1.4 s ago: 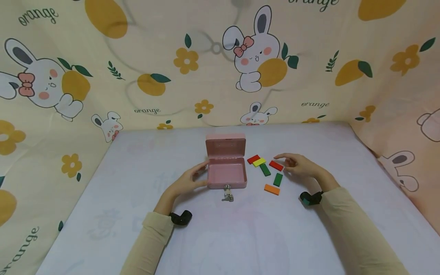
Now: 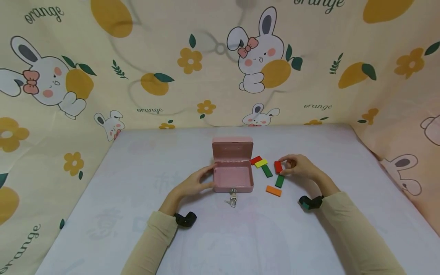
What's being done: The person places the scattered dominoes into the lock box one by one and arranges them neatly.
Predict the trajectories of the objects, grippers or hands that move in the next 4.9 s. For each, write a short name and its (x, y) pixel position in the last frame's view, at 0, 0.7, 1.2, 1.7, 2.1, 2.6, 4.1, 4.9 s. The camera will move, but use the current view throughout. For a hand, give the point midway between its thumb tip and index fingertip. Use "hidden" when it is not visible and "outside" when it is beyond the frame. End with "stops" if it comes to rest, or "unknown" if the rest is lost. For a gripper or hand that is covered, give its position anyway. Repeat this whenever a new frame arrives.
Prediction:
red domino: (278, 167) (267, 169) (258, 171) (250, 170) (244, 170) (236, 172) (224, 177) (219, 178)
right hand: (283, 167) (273, 169) (263, 172) (256, 172) (250, 172) (242, 172) (228, 178) (224, 179)

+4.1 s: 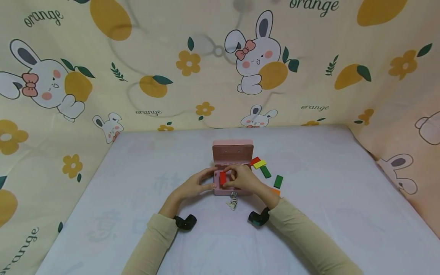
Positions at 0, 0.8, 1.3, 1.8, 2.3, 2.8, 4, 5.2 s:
right hand: (227, 179) (223, 180) (222, 181) (222, 179) (227, 179) (240, 180) (271, 182) (283, 182)

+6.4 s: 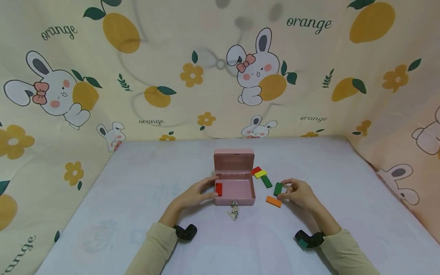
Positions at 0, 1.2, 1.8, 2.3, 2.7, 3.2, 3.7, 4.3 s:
green domino: (278, 189) (261, 182) (252, 181) (246, 180) (240, 181) (234, 182) (229, 184) (224, 186)
right hand: (283, 190) (266, 181) (257, 181) (251, 182) (246, 181) (240, 183) (234, 185) (229, 187)

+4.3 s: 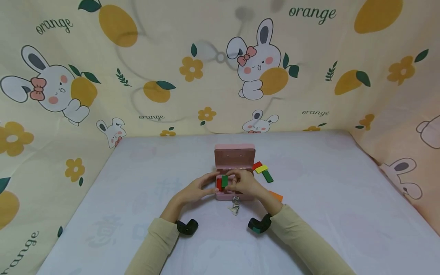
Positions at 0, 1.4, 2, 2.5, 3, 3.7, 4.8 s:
right hand: (230, 182) (230, 185) (230, 185) (230, 182) (231, 180) (237, 183) (254, 186)

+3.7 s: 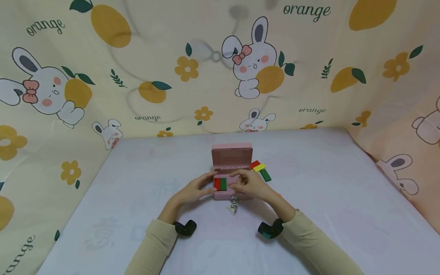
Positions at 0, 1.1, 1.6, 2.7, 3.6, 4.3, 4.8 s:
right hand: (235, 182) (252, 185) (261, 187) (275, 190) (277, 195) stops

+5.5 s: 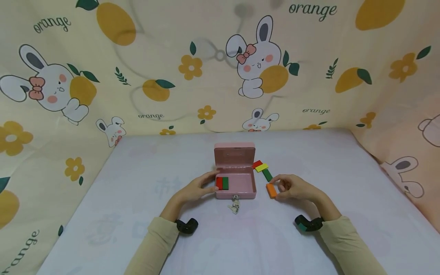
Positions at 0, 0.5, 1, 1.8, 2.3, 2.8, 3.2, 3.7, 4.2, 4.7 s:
orange domino: (271, 191) (268, 186) (263, 183) (253, 178) (245, 178) (240, 178) (236, 177) (233, 177) (233, 178) (232, 182)
right hand: (277, 191) (273, 187) (268, 184) (258, 180) (251, 180) (245, 178) (242, 178) (238, 178) (239, 179) (236, 182)

